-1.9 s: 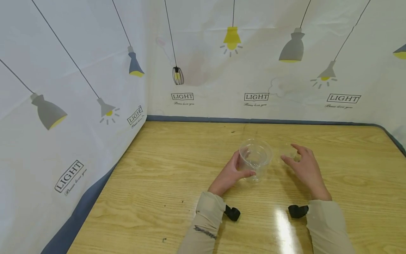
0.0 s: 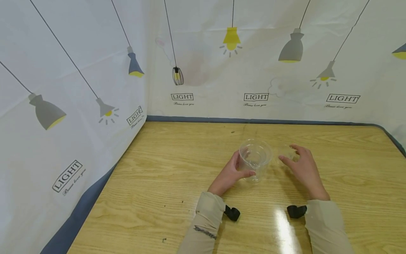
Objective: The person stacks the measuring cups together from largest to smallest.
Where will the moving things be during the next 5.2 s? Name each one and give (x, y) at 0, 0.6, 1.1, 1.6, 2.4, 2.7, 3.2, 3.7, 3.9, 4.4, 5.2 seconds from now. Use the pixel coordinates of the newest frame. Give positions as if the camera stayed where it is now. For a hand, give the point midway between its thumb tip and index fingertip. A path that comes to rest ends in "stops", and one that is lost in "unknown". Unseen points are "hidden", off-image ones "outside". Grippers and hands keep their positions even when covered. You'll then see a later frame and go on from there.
small clear plastic measuring cup: (289, 157) (289, 156) (289, 155) (290, 153) (291, 150) (291, 150) (291, 148) (291, 146) stops
right hand: (283, 149) (283, 149) (284, 149) (286, 147) (286, 144) (287, 143) (287, 142) (287, 140) stops

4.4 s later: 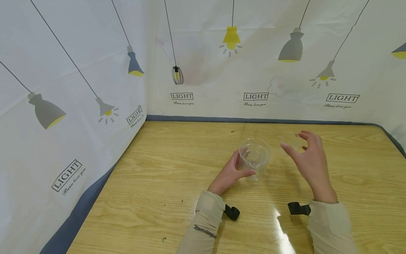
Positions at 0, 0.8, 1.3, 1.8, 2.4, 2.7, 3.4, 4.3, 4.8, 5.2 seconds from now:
small clear plastic measuring cup: (291, 144) (291, 143) (291, 143) (290, 142) (288, 142) (286, 142) (279, 143) (273, 144) stops
right hand: (286, 138) (286, 137) (286, 137) (285, 137) (283, 137) (282, 138) (275, 139) (270, 140) stops

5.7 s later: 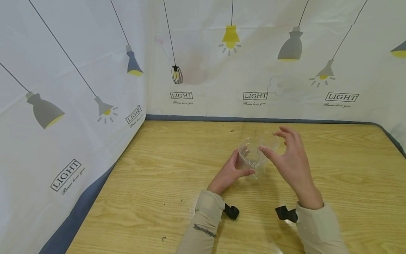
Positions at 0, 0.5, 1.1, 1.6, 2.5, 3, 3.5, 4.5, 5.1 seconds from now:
small clear plastic measuring cup: (268, 145) (266, 146) (262, 147) (261, 149) (259, 151) (258, 151) stops
right hand: (265, 141) (262, 142) (259, 144) (256, 145) (254, 147) (253, 147) (253, 148) stops

